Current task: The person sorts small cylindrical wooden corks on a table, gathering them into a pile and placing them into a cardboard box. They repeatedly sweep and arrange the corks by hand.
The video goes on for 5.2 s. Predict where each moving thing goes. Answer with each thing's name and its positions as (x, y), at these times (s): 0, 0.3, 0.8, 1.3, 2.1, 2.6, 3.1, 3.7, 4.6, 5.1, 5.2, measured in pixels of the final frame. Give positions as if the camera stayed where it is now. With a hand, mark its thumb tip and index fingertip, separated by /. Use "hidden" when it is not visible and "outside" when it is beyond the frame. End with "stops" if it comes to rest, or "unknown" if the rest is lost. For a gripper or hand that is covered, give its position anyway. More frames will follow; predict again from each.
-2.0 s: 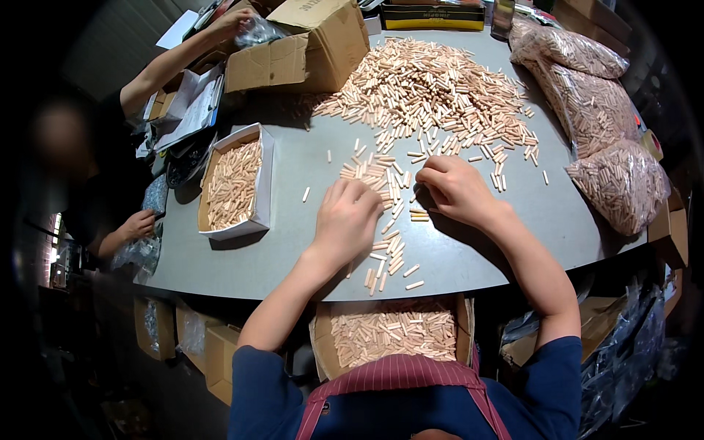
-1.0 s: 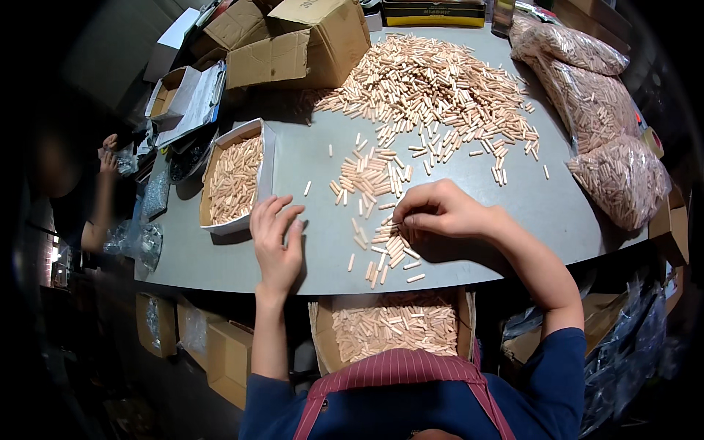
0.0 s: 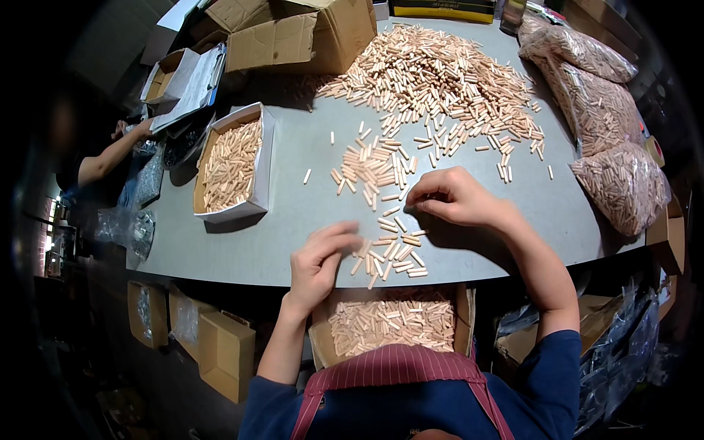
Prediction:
small bunch of wooden corks: (392, 251) (392, 251) (386, 267) (376, 255) (399, 288) hidden hidden hidden hidden hidden hidden
bunch of wooden corks: (372, 165) (372, 165) (372, 165) (372, 165) (372, 165) (388, 162) (399, 183) (370, 222) (372, 216) (370, 215) (371, 223)
left hand: (339, 251)/(357, 241) (341, 240)/(353, 227) (340, 238)/(349, 229) (343, 238)/(351, 225) (351, 266)/(357, 262) (397, 169)/(382, 128) (407, 195)/(395, 151) (340, 211)/(333, 178) (329, 167)/(345, 155) (347, 178)/(356, 165) (346, 179)/(357, 168)
right hand: (423, 207)/(412, 205) (427, 213)/(417, 206) (432, 279)/(412, 276) (415, 207)/(408, 203) (406, 249)/(397, 247) (427, 150)/(425, 129) (409, 187)/(408, 148) (408, 189)/(400, 157) (428, 171)/(419, 157) (399, 192)/(389, 182) (401, 199)/(391, 191)

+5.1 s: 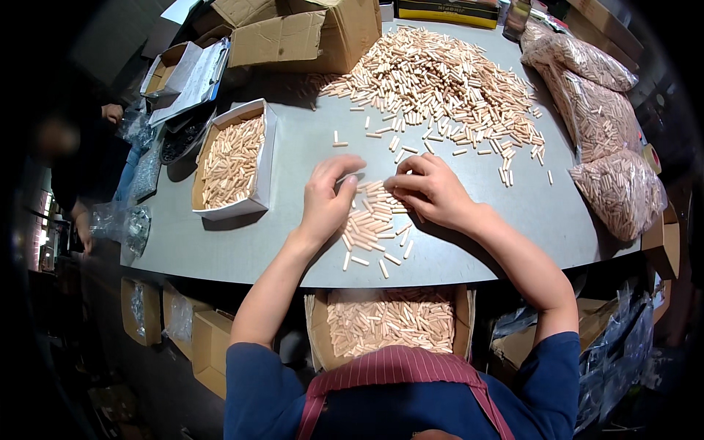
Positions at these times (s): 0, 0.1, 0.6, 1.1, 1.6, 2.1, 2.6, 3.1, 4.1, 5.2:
bunch of wooden corks: (373, 216) (374, 223) (380, 229) (378, 240) (385, 238) (388, 235) (391, 232) (397, 239) (393, 255) hidden
left hand: (351, 177)/(360, 165) (350, 179)/(362, 168) (357, 200)/(365, 173) (313, 260)/(332, 228) (326, 249)/(328, 226) (370, 284)/(345, 218) (382, 222)/(376, 168) (380, 282)/(385, 228) (420, 203)/(436, 196) (377, 192)/(384, 208)
right hand: (403, 194)/(394, 183) (404, 201)/(395, 192) (437, 166)/(427, 160) (438, 163)/(427, 153) (440, 164)/(427, 150) (433, 170)/(422, 152) (432, 171)/(423, 142) (424, 187)/(418, 175) (436, 156)/(437, 154) (409, 197)/(403, 190)

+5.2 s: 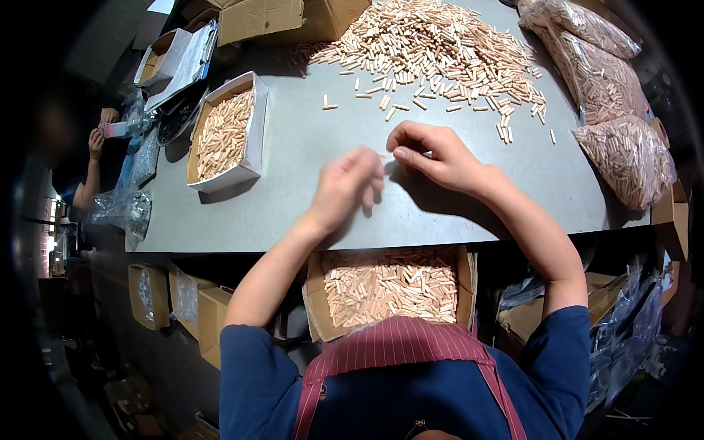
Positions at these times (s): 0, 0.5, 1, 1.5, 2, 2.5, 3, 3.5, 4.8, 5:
large bunch of wooden corks: hidden (352, 54) (367, 54) (399, 87) (379, 131) (352, 152) (359, 154) (385, 185) stops
left hand: (367, 150)/(376, 167) (313, 118)/(301, 108) (385, 71)/(346, 33) (408, 90)/(408, 65) (380, 175)/(376, 132) (351, 225)/(313, 170) (359, 212)/(332, 153) (332, 120)/(318, 100) (323, 203)/(295, 170) (326, 208)/(296, 171)
right hand: (400, 154)/(395, 148) (415, 120)/(409, 103) (406, 109)/(411, 85) (416, 109)/(412, 103) (412, 128)/(410, 108) (389, 209)/(376, 149) (395, 198)/(385, 138) (423, 110)/(434, 78) (428, 106)/(435, 78) (429, 106)/(435, 79)

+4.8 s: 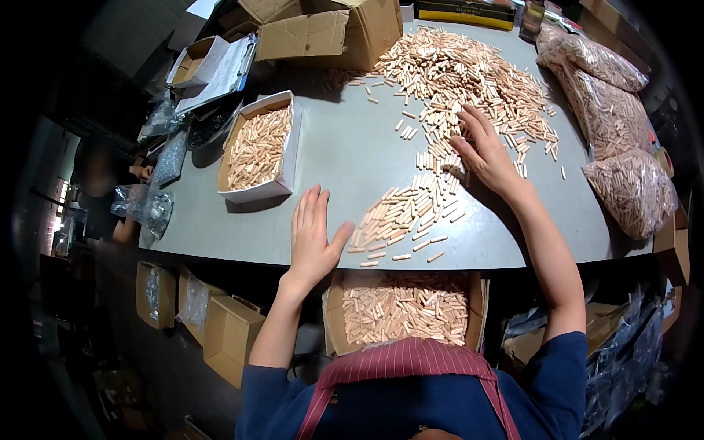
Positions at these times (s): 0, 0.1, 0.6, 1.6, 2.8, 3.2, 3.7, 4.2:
large bunch of wooden corks: (407, 212) (407, 212) (407, 212) (424, 209) (425, 214) stops
left hand: (348, 225)/(325, 192) (352, 230)/(326, 193) (369, 276)/(346, 201) (377, 252)/(368, 195) (366, 233)/(374, 200) (380, 252)/(400, 228) (368, 232)/(374, 200) (403, 258)/(422, 220)

